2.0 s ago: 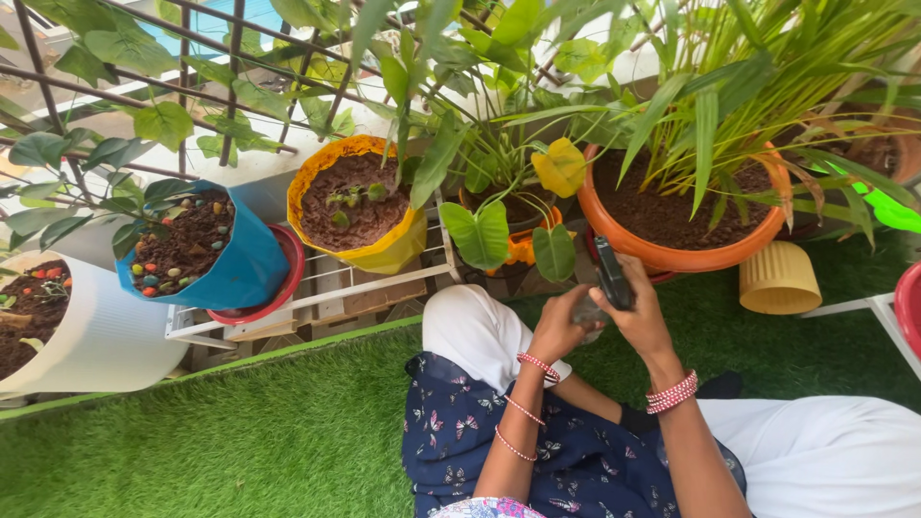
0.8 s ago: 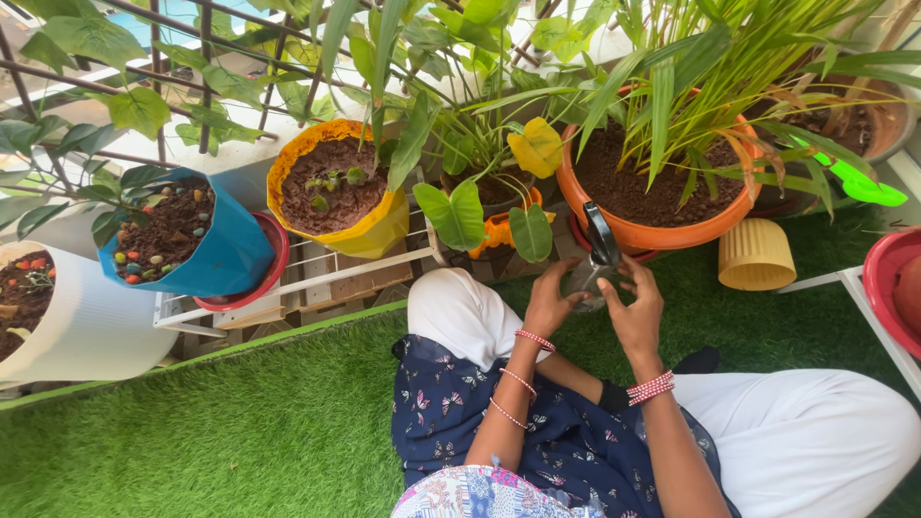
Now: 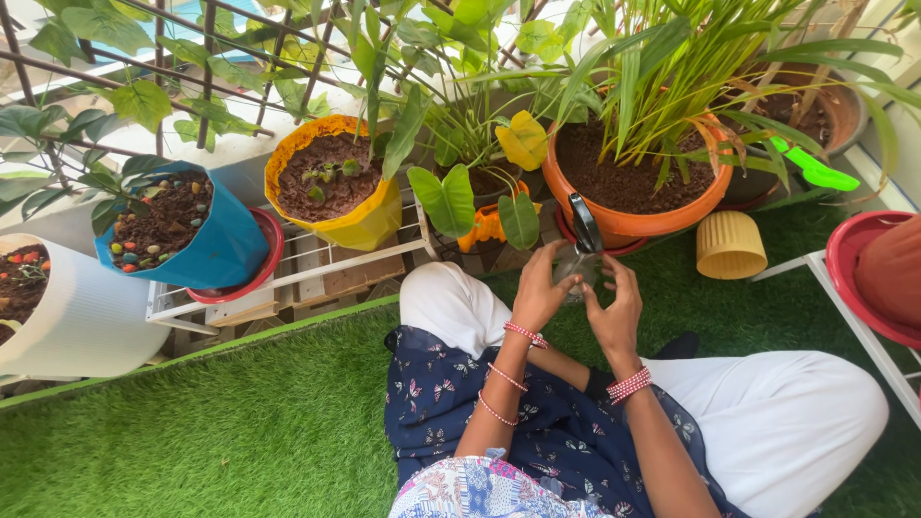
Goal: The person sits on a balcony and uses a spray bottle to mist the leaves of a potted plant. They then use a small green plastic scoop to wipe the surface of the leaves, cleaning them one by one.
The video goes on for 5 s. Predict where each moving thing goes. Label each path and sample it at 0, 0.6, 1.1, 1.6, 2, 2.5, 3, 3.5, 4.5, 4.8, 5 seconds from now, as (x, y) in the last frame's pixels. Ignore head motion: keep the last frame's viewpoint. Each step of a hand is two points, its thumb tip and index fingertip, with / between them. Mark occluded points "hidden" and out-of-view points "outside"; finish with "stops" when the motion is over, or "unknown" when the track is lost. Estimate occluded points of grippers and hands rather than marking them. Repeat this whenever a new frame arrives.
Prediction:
left hand: (578, 279)/(564, 242) (572, 283)/(577, 251) (599, 300)/(611, 275) (605, 303)/(615, 282) (573, 277)/(570, 267) (514, 251)/(514, 244) (483, 250)/(484, 246) (475, 253)/(475, 248) (516, 251)/(518, 248) (523, 249)/(525, 245) (604, 265)/(604, 262)
right hand: (582, 285)/(604, 253) (591, 309)/(603, 275) (585, 324)/(590, 300) (571, 332)/(586, 304) (542, 333)/(560, 303) (485, 327)/(499, 285) (458, 324)/(462, 277) (465, 333)/(468, 288) (648, 269)/(649, 261) (749, 213)/(768, 208) (777, 208)/(802, 205)

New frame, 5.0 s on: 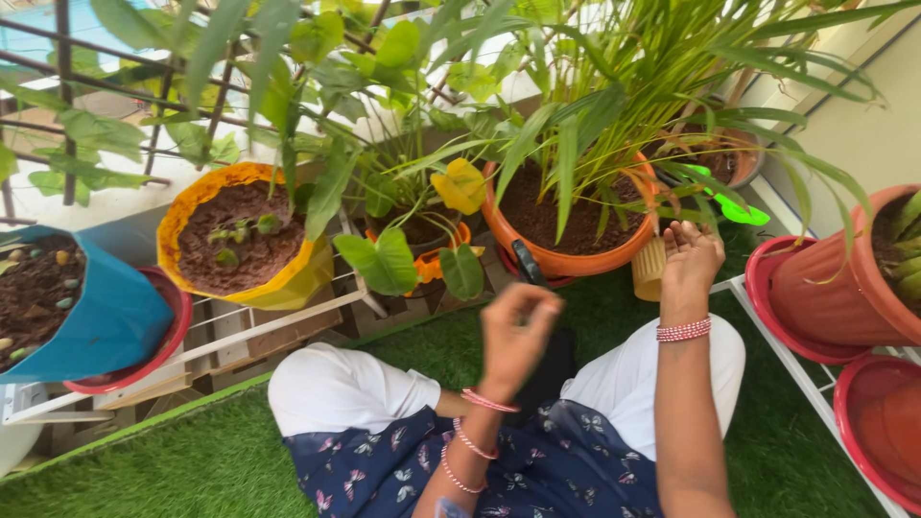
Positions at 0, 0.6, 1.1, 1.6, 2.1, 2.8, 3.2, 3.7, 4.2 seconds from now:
green plastic scoop: (724, 200) (724, 200) (737, 197) (733, 207) (753, 212) (790, 232) (752, 272) (708, 277) (655, 285)
left hand: (553, 305)/(551, 301) (741, 239)/(734, 201) (760, 249)/(753, 209) (758, 259)/(754, 233) (761, 267)/(758, 246) (724, 296)/(730, 282) (693, 309)/(695, 297) (638, 296)/(638, 292) (507, 278)/(509, 274)
right hand: (688, 224)/(707, 219) (724, 224)/(767, 202) (728, 220)/(753, 210) (735, 234)/(746, 217) (764, 243)/(763, 221) (824, 249)/(814, 236) (784, 286)/(777, 274) (746, 289)/(737, 276) (704, 294)/(690, 283)

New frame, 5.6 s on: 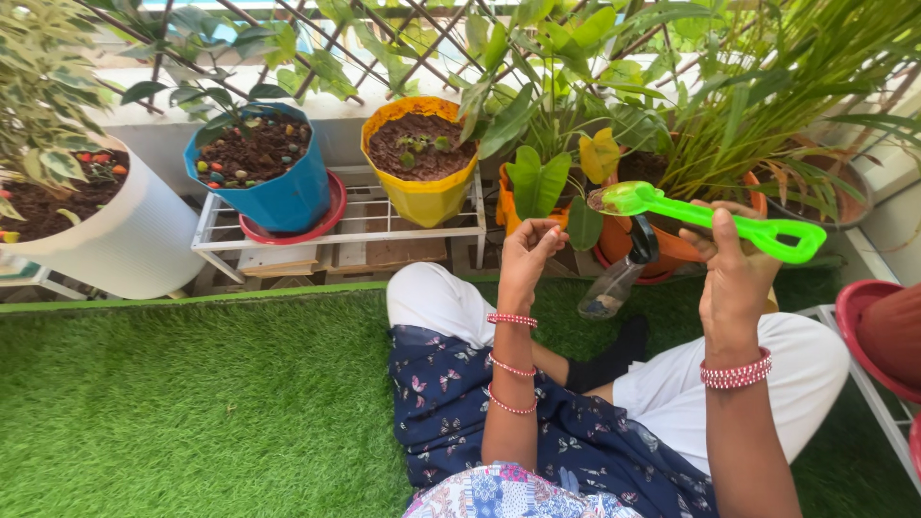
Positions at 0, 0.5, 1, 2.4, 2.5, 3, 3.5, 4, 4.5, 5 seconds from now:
green plastic scoop: (705, 216) (680, 161) (629, 157) (629, 214) (628, 216) (614, 201) (596, 204) (598, 176) (609, 198) (606, 202)
left hand: (555, 228)/(558, 224) (553, 232)/(554, 226) (568, 226)/(561, 228) (535, 198)/(526, 193) (527, 203)/(531, 210) (525, 178)/(525, 197) (534, 181)/(522, 215) (526, 178)/(516, 218) (527, 178)/(522, 212) (555, 202)/(537, 204)
right hand: (720, 211)/(722, 203) (663, 163)/(673, 149) (613, 162)/(630, 145) (615, 222)/(636, 207) (615, 222)/(634, 209) (601, 202)/(616, 194) (579, 202)/(592, 196) (579, 178)/(590, 170) (584, 190)/(591, 186) (583, 192)/(588, 191)

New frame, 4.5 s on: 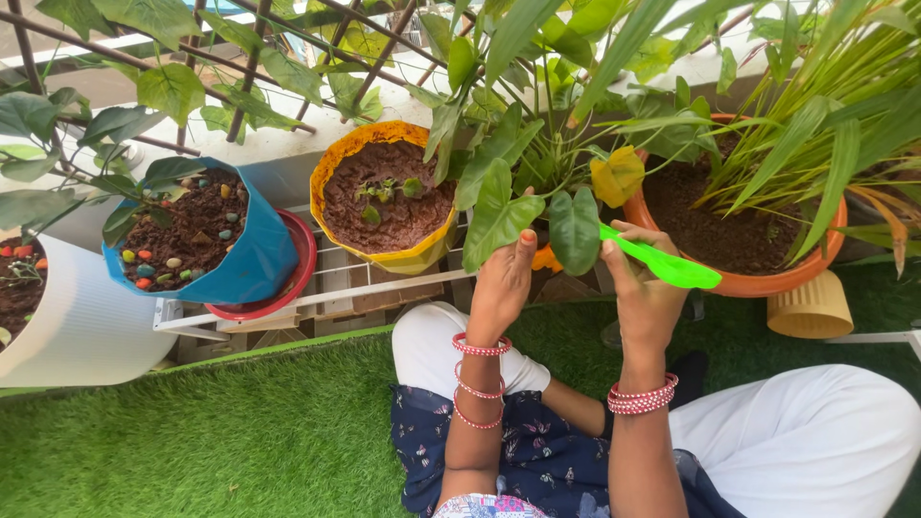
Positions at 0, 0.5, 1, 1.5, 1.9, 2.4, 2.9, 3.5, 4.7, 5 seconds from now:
green plastic scoop: (645, 255) (640, 257) (650, 260) (634, 253) (647, 250) (650, 255) (641, 252) (638, 260) (632, 255) (619, 255)
left hand: (528, 232)/(527, 264) (568, 263)/(545, 257) (576, 265)/(569, 264) (583, 259)/(579, 243) (591, 260)/(584, 245) (552, 257)/(522, 239) (538, 252)/(513, 219) (466, 238)/(511, 201) (421, 238)/(496, 190) (424, 236)/(495, 187)
right hand: (608, 245)/(618, 236) (607, 246)/(614, 240) (617, 245)/(622, 240) (619, 246)/(624, 242) (630, 243)/(630, 237) (623, 243)/(625, 237) (612, 248)/(623, 236) (605, 253)/(618, 241) (606, 242)/(612, 237) (593, 245)/(602, 242)

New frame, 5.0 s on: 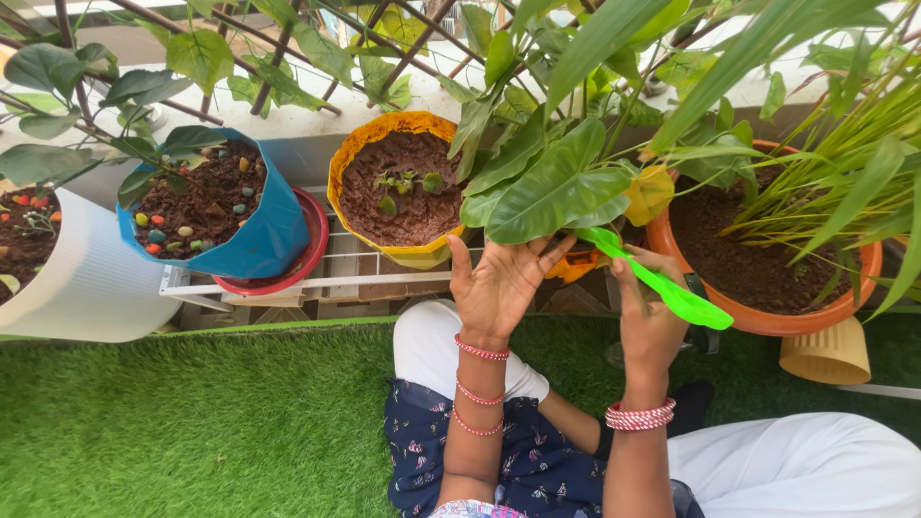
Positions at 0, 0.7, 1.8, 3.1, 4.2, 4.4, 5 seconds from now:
green plastic scoop: (645, 273) (661, 278) (659, 281) (611, 283) (658, 284) (646, 286) (634, 282)
right hand: (618, 260)/(627, 258) (640, 269)/(647, 263) (638, 272)/(646, 267) (589, 268)/(600, 264) (637, 271)/(644, 266) (623, 276)/(634, 273) (612, 279)/(625, 270)

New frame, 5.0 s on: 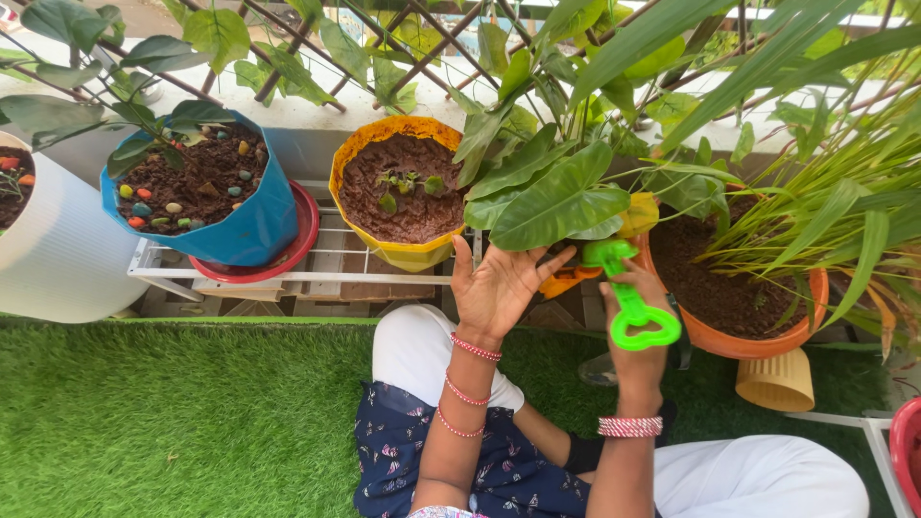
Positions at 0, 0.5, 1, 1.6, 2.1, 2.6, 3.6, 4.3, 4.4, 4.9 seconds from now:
green plastic scoop: (625, 289) (627, 281) (629, 281) (628, 286) (648, 287) (633, 285) (644, 287) (651, 269) (661, 261) (672, 216)
right hand: (605, 285)/(617, 278) (605, 278)/(613, 273) (606, 274)/(616, 271) (603, 274)/(609, 271) (625, 272)/(632, 269) (609, 273)/(617, 269) (620, 272)/(627, 268) (620, 257)/(633, 247) (625, 254)/(641, 242) (636, 222)/(648, 213)

